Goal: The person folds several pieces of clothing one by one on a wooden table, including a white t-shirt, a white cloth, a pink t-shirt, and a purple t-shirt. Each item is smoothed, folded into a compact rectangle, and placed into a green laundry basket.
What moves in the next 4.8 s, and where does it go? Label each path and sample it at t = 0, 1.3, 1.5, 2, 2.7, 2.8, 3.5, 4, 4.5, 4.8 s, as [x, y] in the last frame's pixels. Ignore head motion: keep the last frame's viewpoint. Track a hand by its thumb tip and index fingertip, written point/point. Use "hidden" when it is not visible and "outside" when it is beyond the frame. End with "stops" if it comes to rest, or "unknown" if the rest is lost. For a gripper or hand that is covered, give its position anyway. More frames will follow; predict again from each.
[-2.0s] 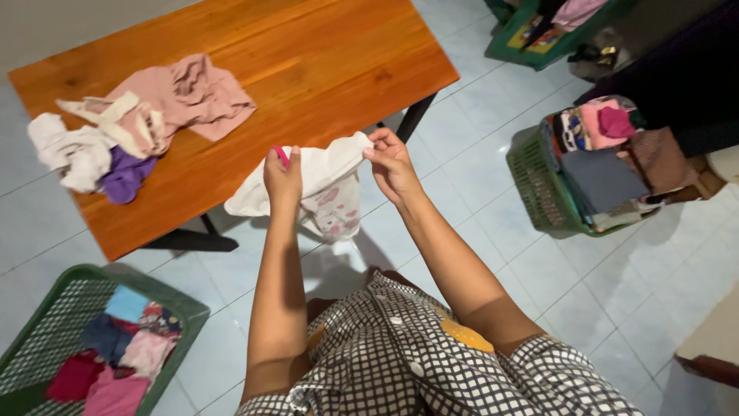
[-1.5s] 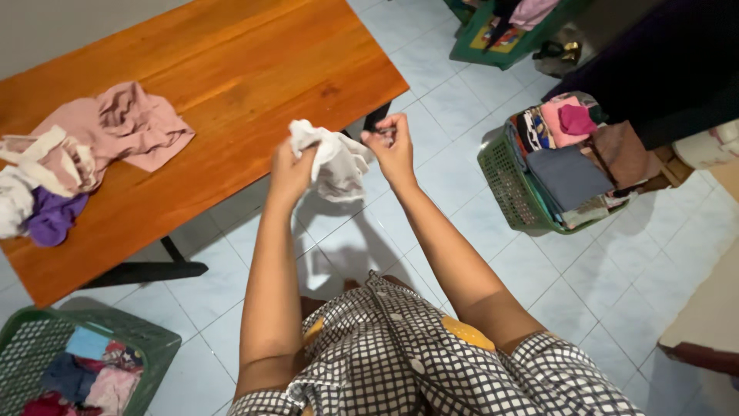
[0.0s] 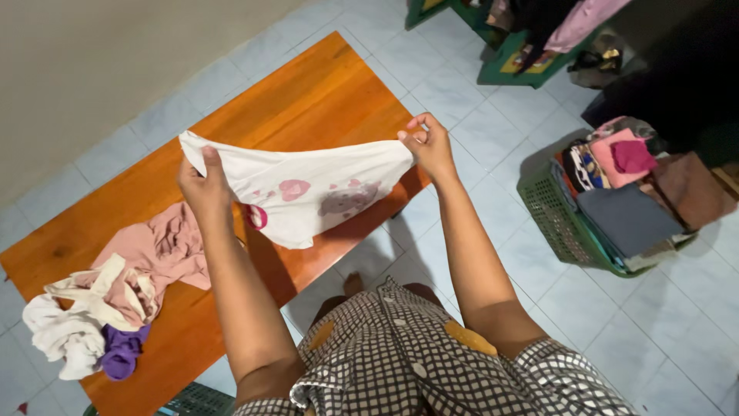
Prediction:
white t-shirt with pink print: [303, 187] [272, 144] [276, 155] [268, 165] [270, 166] [270, 166] [275, 162] [276, 162] [272, 175] [270, 178]
left hand: [208, 147]/[212, 151] [240, 235]/[247, 228] [257, 255]/[259, 250] [256, 248]/[250, 250] [272, 243]/[259, 238] [273, 240]/[260, 238] [294, 273]/[273, 252] [258, 235]/[255, 242] [241, 242]/[232, 251] [278, 269]/[272, 272]
right hand: [399, 135]/[406, 126] [368, 148]/[365, 147] [373, 173]/[370, 170] [301, 242]/[294, 233] [276, 238]/[273, 219] [280, 237]/[276, 215] [315, 232]/[313, 228] [357, 172]/[367, 166] [367, 177]/[373, 171] [365, 185]/[363, 184]

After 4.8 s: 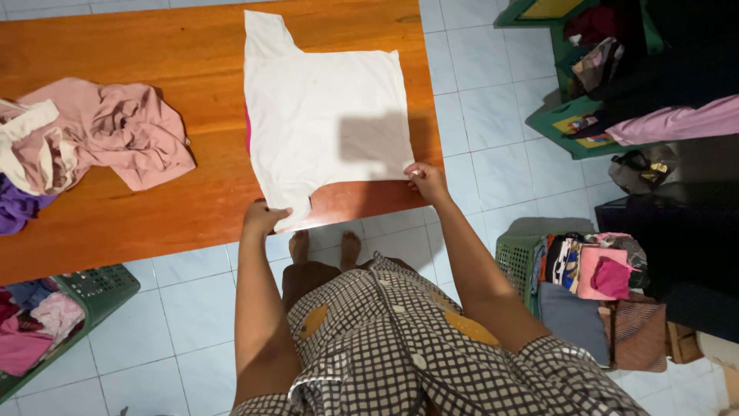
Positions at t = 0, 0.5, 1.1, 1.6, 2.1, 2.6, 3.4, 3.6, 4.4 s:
white t-shirt with pink print: [326, 118] [333, 118] [345, 122] [344, 122] [342, 149] [355, 162] [358, 168] [353, 173] [346, 169]
left hand: [289, 210]/[280, 208] [264, 188]/[260, 176] [280, 164]/[266, 166] [280, 176]/[268, 163] [277, 198]/[260, 196] [281, 111]/[265, 101] [289, 124]/[294, 117] [285, 166]/[296, 159] [282, 158]/[279, 142]
right hand: [410, 175]/[408, 173] [424, 159]/[420, 161] [421, 151]/[434, 150] [421, 152]/[423, 161] [426, 169]/[434, 171] [422, 118]/[428, 104] [427, 121]/[429, 117] [424, 136]/[423, 129] [406, 146]/[420, 151]

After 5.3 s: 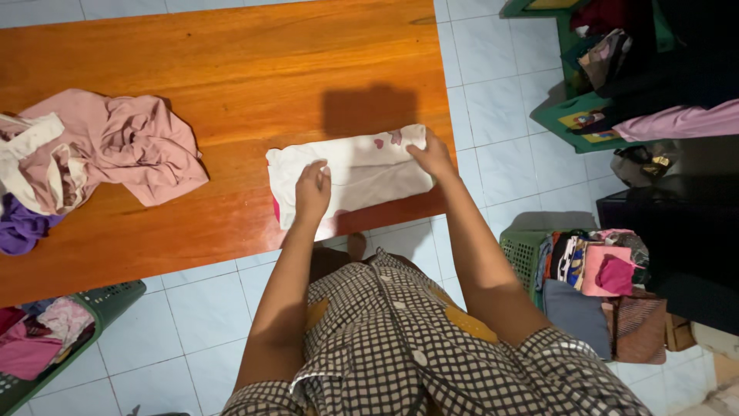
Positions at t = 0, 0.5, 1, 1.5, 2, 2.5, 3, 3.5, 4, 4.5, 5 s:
white t-shirt with pink print: [350, 173] [325, 179] [322, 179] [326, 182] [322, 179] [305, 190] [320, 199] [306, 207] [188, 303] outside [137, 410]
left hand: [327, 170]/[325, 162] [340, 168]/[324, 162] [329, 184]/[330, 156] [338, 186]/[323, 166] [306, 167]/[325, 169] [290, 196]/[284, 202] [310, 216]/[316, 233] [290, 223]/[288, 218] [173, 332]/[177, 322] outside outside
right hand: [408, 147]/[416, 133] [361, 161]/[368, 153] [354, 162]/[361, 135] [362, 170]/[370, 152] [337, 180]/[340, 177] [305, 229]/[289, 165] [305, 182]/[304, 148] [318, 186]/[315, 182] [194, 276]/[198, 270] [140, 410]/[127, 407] [140, 396]/[130, 400]

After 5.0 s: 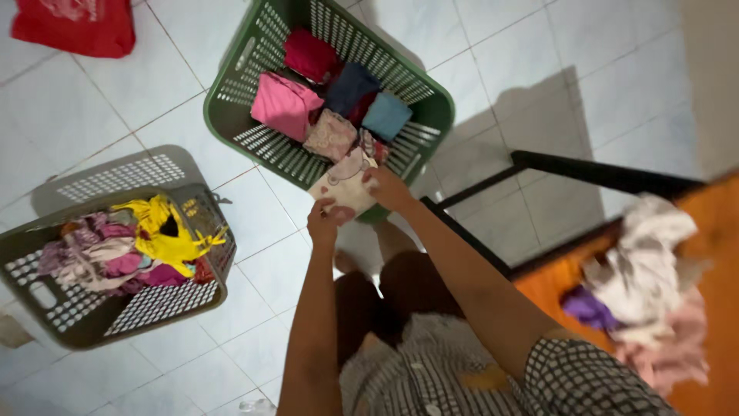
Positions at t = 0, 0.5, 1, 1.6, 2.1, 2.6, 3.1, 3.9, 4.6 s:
white t-shirt with pink print: [349, 185] [303, 59] [537, 192] stops
plain white shirt: [641, 263] [641, 263] [641, 263] [641, 263] [641, 263] [641, 263] [732, 151] [699, 327] [654, 365]
left hand: [340, 212]/[334, 202] [318, 141]/[309, 133] [353, 150]/[346, 147] [439, 182]/[444, 176] [541, 218]/[544, 209] [672, 230]/[686, 215] [702, 201]/[714, 186] outside outside
right hand: [371, 191]/[367, 181] [335, 123]/[323, 104] [378, 148]/[379, 137] [516, 199]/[521, 194] [641, 289]/[679, 286] [729, 316]/[734, 296] [669, 321]/[677, 310] outside outside

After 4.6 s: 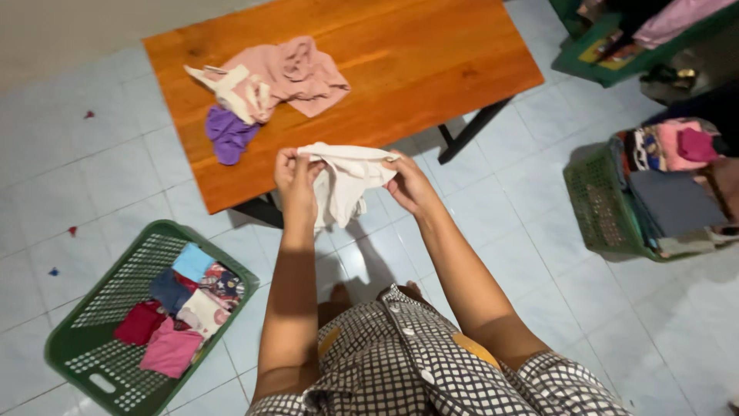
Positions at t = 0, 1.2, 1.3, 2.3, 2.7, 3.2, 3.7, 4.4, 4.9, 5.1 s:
plain white shirt: [344, 179] [425, 183] [430, 191] [467, 211] [401, 191] [434, 204] [416, 201] [413, 181] [411, 177] [388, 202]
left hand: [304, 154]/[302, 154] [404, 176]/[404, 164] [396, 174]/[398, 164] [521, 216]/[518, 220] [352, 165]/[359, 163] [403, 190]/[395, 153] [407, 188]/[416, 180] [406, 195]/[402, 185] [390, 192]/[380, 202] [384, 166]/[383, 162]
right hand: [386, 162]/[378, 156] [449, 175]/[459, 163] [467, 172]/[469, 156] [416, 195]/[409, 188] [451, 173]/[439, 168] [429, 182]/[417, 180] [438, 181]/[440, 172] [468, 139]/[459, 140] [469, 132]/[478, 123] [445, 158]/[443, 163]

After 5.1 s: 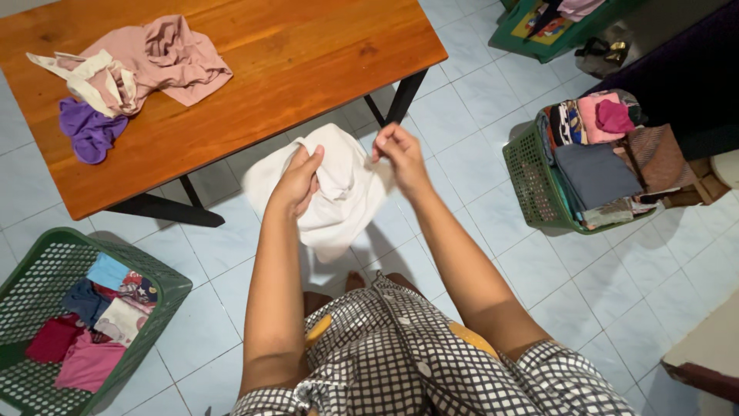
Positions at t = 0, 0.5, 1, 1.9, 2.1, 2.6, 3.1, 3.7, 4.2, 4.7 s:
plain white shirt: [327, 187] [335, 172] [328, 163] [337, 164] [349, 178] [380, 176] [370, 166] [361, 134] [320, 130] [309, 119]
left hand: [321, 149]/[322, 145] [330, 160]/[332, 147] [310, 156]/[308, 149] [260, 163]/[254, 147] [318, 171]/[295, 124] [378, 127]/[378, 128] [389, 114]/[390, 113] [281, 72]/[281, 73] [213, 106]/[208, 105] [193, 83]/[195, 88]
right hand: [379, 138]/[379, 143] [335, 179]/[325, 177] [376, 139]/[386, 126] [429, 110]/[431, 111] [393, 126]/[394, 125] [389, 172]/[398, 141] [383, 140]/[385, 136] [439, 72]/[430, 74] [403, 35]/[398, 34] [373, 36]/[379, 37]

